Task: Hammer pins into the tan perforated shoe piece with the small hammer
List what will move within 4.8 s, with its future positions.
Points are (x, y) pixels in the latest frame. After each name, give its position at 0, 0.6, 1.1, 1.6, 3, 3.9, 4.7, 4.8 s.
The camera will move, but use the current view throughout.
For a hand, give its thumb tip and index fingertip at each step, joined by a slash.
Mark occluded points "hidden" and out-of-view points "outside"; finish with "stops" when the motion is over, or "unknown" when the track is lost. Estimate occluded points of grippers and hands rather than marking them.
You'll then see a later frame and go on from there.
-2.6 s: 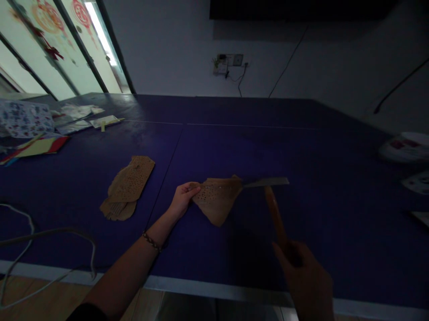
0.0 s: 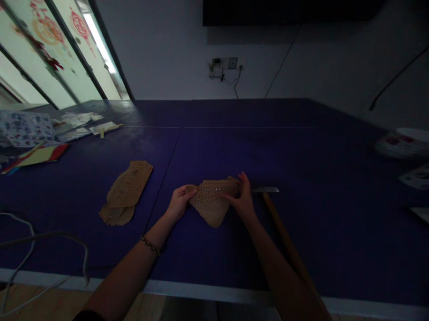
left hand: (198, 192)/(198, 189) (201, 189)/(199, 181) (212, 186)/(212, 181) (211, 188)/(212, 182) (214, 187)/(210, 178) (211, 190)/(208, 182) (216, 194)/(212, 184) (216, 194)/(214, 185)
right hand: (220, 192)/(237, 170) (226, 191)/(225, 189) (228, 190)/(227, 186) (228, 190)/(227, 187) (225, 192)/(223, 190) (228, 190)/(227, 187) (229, 188)/(235, 180) (230, 188)/(236, 180)

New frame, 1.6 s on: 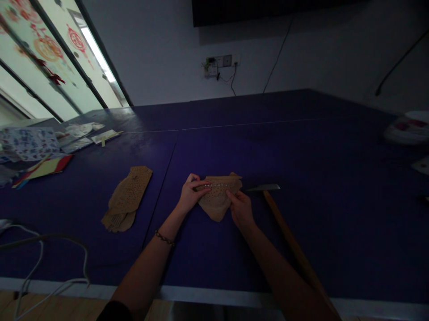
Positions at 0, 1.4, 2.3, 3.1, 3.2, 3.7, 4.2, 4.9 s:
left hand: (210, 190)/(211, 184) (213, 189)/(208, 180) (209, 192)/(207, 183) (215, 195)/(211, 186) (215, 196)/(213, 187) (216, 196)/(211, 187) (215, 195)/(210, 186) (218, 197)/(214, 189)
right hand: (227, 191)/(226, 188) (224, 193)/(223, 191) (227, 191)/(226, 188) (228, 189)/(234, 180) (229, 189)/(235, 180) (224, 190)/(236, 182) (227, 188)/(242, 184) (223, 191)/(221, 192)

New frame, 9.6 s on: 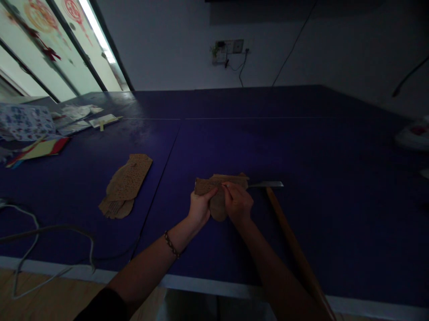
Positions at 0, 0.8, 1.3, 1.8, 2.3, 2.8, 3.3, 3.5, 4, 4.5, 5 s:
small hammer with wooden handle: (287, 229) (287, 229) (287, 229) (287, 229) (287, 229) (287, 229) (287, 229) (287, 229) (287, 229) (285, 225) (284, 220)
right hand: (225, 187)/(220, 186) (223, 186)/(220, 186) (228, 183)/(229, 184) (227, 185)/(223, 186) (224, 186)/(217, 187) (222, 185)/(217, 183) (222, 185)/(217, 185) (222, 185)/(216, 186) (218, 184)/(219, 176) (297, 256)/(302, 252) (292, 241)/(293, 240)

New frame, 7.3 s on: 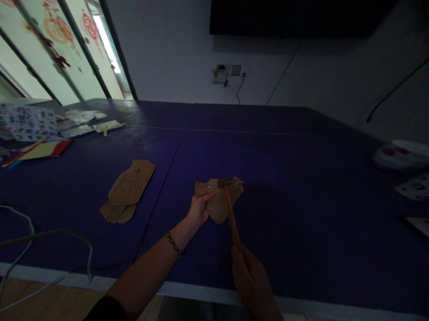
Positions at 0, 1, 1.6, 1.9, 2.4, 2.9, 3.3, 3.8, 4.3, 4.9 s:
small hammer with wooden handle: (233, 225) (236, 228) (231, 226) (236, 231) (236, 229) (233, 227) (232, 228) (249, 189) (235, 172) (237, 174)
right hand: (231, 248)/(229, 262) (231, 254)/(229, 266) (228, 250)/(227, 264) (231, 258)/(227, 269) (233, 255)/(229, 268) (229, 249)/(226, 263) (228, 249)/(226, 261) (231, 215)/(241, 222) (224, 192)/(227, 193) (223, 190)/(227, 197)

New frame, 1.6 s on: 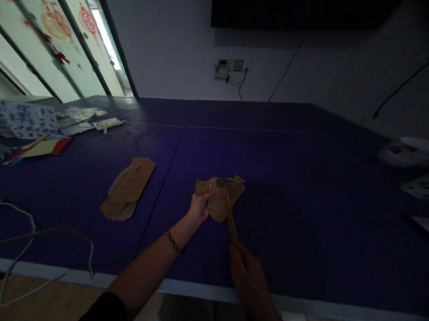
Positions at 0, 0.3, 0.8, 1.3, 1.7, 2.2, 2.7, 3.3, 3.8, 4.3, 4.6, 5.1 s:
small hammer with wooden handle: (232, 225) (237, 229) (237, 228) (233, 226) (233, 226) (250, 188) (236, 170) (238, 172) (238, 171) (244, 171) (238, 172) (236, 195)
left hand: (215, 192)/(212, 185) (215, 192)/(212, 186) (215, 192)/(212, 185) (216, 192)/(212, 186) (215, 192)/(212, 185) (216, 193)/(211, 186) (220, 193)/(214, 187) (218, 193)/(213, 188) (219, 193)/(214, 188) (221, 194)/(215, 188) (223, 196)/(218, 191) (214, 191)/(210, 183)
right hand: (229, 248)/(228, 262) (231, 257)/(228, 267) (233, 254)/(229, 266) (230, 247)/(226, 261) (229, 247)/(226, 259) (232, 213)/(242, 220) (224, 190)/(227, 191) (224, 188)/(227, 195) (229, 188)/(229, 193) (231, 188)/(231, 193) (228, 188)/(228, 192) (235, 207)/(228, 222)

